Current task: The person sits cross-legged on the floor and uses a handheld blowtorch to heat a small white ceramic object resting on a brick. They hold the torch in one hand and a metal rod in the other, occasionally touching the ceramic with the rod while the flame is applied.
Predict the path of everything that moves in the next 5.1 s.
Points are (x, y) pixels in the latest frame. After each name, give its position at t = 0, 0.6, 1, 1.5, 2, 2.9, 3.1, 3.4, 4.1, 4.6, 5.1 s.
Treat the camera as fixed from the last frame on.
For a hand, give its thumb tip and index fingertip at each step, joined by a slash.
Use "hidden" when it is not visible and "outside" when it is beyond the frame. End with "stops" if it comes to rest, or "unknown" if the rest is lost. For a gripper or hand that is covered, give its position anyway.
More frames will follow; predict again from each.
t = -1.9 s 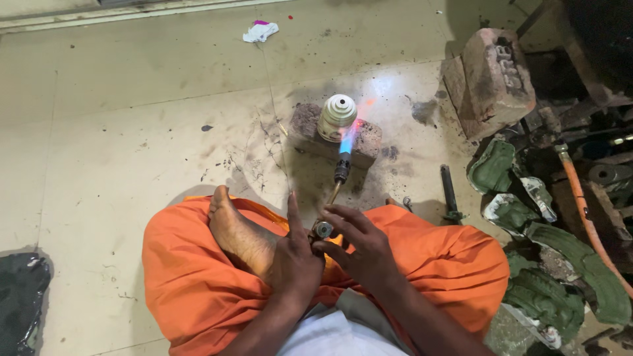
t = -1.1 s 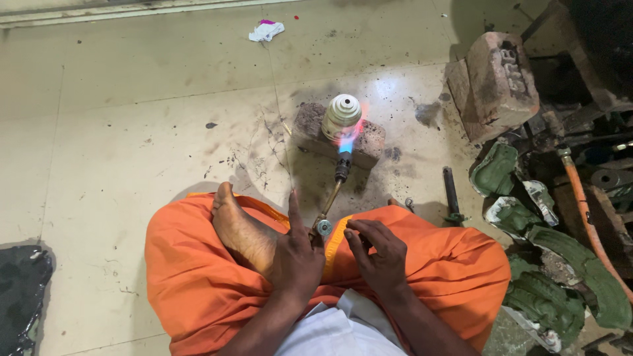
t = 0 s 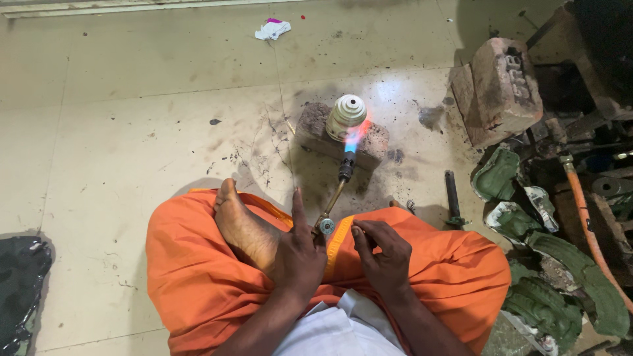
brass gas blowtorch: (326, 213) (321, 214) (313, 216) (318, 203) (328, 208) (290, 199) (291, 198) (300, 201) (278, 191) (258, 184) (208, 174)
left hand: (321, 230)/(292, 189) (315, 231)/(284, 189) (309, 234)/(276, 190) (315, 221)/(282, 183) (326, 223)/(295, 188) (288, 215)/(255, 178) (287, 215)/(256, 177) (298, 216)/(266, 180) (279, 207)/(245, 172) (259, 205)/(222, 167) (209, 191)/(179, 160)
right hand: (356, 230)/(357, 222) (351, 230)/(352, 222) (346, 232)/(346, 224) (361, 224)/(364, 217) (369, 224)/(370, 218) (336, 217)/(338, 211) (334, 215)/(336, 209) (336, 215)/(338, 209) (322, 210)/(325, 203) (311, 205)/(313, 197) (259, 197)/(261, 189)

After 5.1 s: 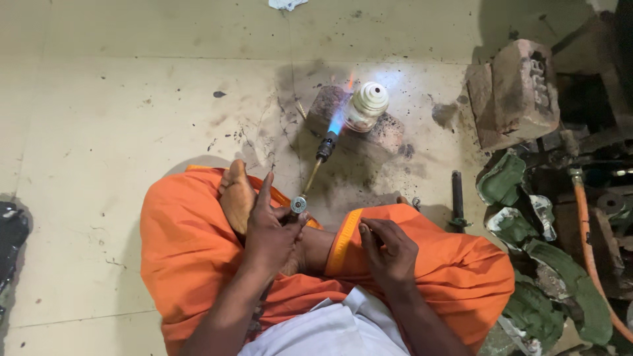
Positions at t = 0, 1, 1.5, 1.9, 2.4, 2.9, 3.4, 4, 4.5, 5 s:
brass gas blowtorch: (303, 195) (310, 182) (333, 192) (334, 191) (332, 195) (351, 199) (442, 231) (531, 236) (516, 239) (499, 241)
left hand: (307, 216)/(268, 175) (311, 201)/(282, 163) (338, 215)/(306, 173) (339, 214)/(308, 173) (338, 216)/(307, 177) (355, 243)/(344, 186) (431, 264)/(426, 217) (521, 270)/(522, 223) (511, 270)/(506, 226) (492, 274)/(489, 228)
right hand: (363, 227)/(365, 219) (360, 217)/(363, 210) (387, 227)/(391, 221) (389, 227)/(392, 221) (386, 229)/(389, 224) (417, 234)/(420, 227) (485, 247)/(489, 240) (600, 261)/(605, 257) (583, 263)/(585, 258) (564, 263)/(566, 257)

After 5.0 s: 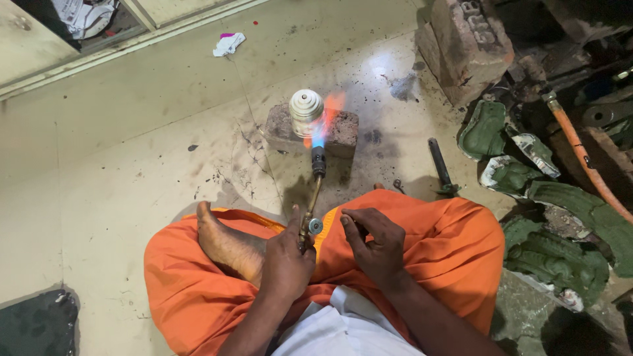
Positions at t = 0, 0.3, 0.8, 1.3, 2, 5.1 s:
brass gas blowtorch: (310, 214) (306, 217) (299, 217) (288, 227) (245, 241) hidden
left hand: (308, 247)/(296, 206) (304, 253)/(291, 207) (296, 253)/(282, 208) (285, 264)/(271, 218) (245, 275)/(232, 236) unknown
right hand: (344, 219)/(346, 212) (334, 222)/(336, 215) (329, 222)/(330, 215) (315, 232)/(316, 225) (288, 246)/(289, 240) outside

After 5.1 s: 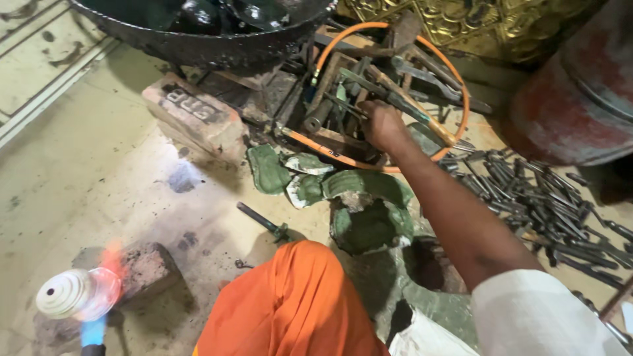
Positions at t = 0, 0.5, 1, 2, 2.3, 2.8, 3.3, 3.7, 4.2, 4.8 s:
white ridged ceramic object: (77, 294) (77, 294) (77, 294) (77, 294) (77, 294) (73, 279) (25, 307) (64, 283) (57, 296) (51, 313)
long metal tweezers: (354, 110) hidden hidden (102, 346) (91, 343) (81, 324) (22, 327) (68, 301) (65, 345) outside
right hand: (361, 115)/(358, 103) (333, 108)/(340, 102) (305, 214)/(312, 199) (101, 350)/(102, 351) (88, 346)/(89, 344) (78, 332)/(78, 328) (38, 333)/(39, 324) (91, 302)/(78, 295) (93, 338)/(76, 335) outside

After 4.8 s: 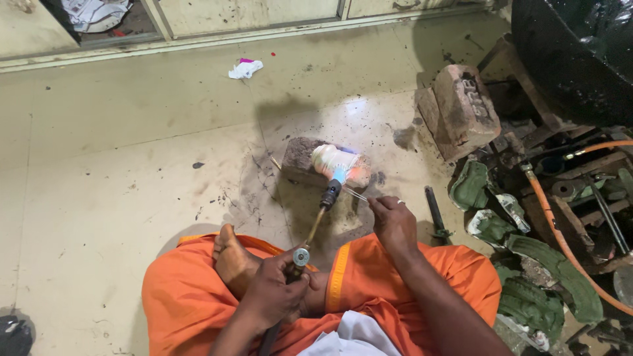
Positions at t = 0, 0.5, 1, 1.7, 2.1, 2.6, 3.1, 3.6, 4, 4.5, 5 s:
brass gas blowtorch: (306, 246) (290, 241) (296, 237) (271, 235) (291, 235) (305, 239) (300, 241) (290, 241) stops
long metal tweezers: (362, 198) (372, 188) (374, 180) (360, 181) (364, 180) (370, 186) (424, 206) (442, 215) stops
left hand: (307, 275)/(312, 271) (294, 272)/(298, 274) (299, 266)/(303, 263) (281, 266)/(284, 266) (295, 264)/(301, 265) (306, 267)/(313, 250) (301, 269)/(307, 264) (289, 269)/(298, 247) (293, 269)/(303, 243) stops
right hand: (377, 207)/(369, 199) (388, 202)/(375, 188) (397, 194)/(380, 178) (378, 191)/(369, 183) (379, 190)/(372, 183) (381, 195)/(379, 188) (435, 221)/(437, 213) (451, 228)/(457, 221) stops

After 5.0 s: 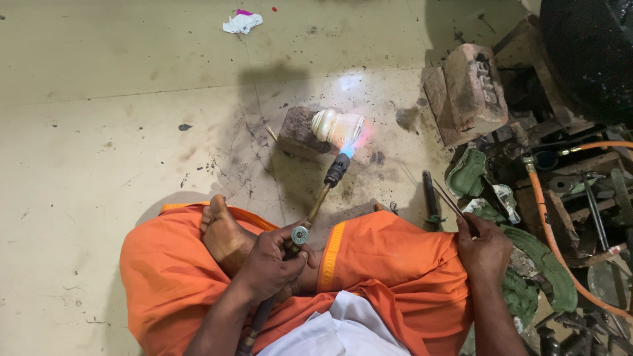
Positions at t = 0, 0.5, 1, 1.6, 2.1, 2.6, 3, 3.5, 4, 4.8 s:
brass gas blowtorch: (306, 224) (305, 226) (303, 229) (298, 235) (291, 230) (289, 229) (288, 230) stops
left hand: (307, 253)/(316, 225) (306, 254)/(314, 224) (304, 258)/(311, 230) (298, 264)/(305, 252) (291, 260)/(299, 231) (289, 259)/(298, 227) (288, 260)/(297, 227) (291, 261)/(301, 242) (292, 264)/(300, 230) (292, 264)/(300, 232)

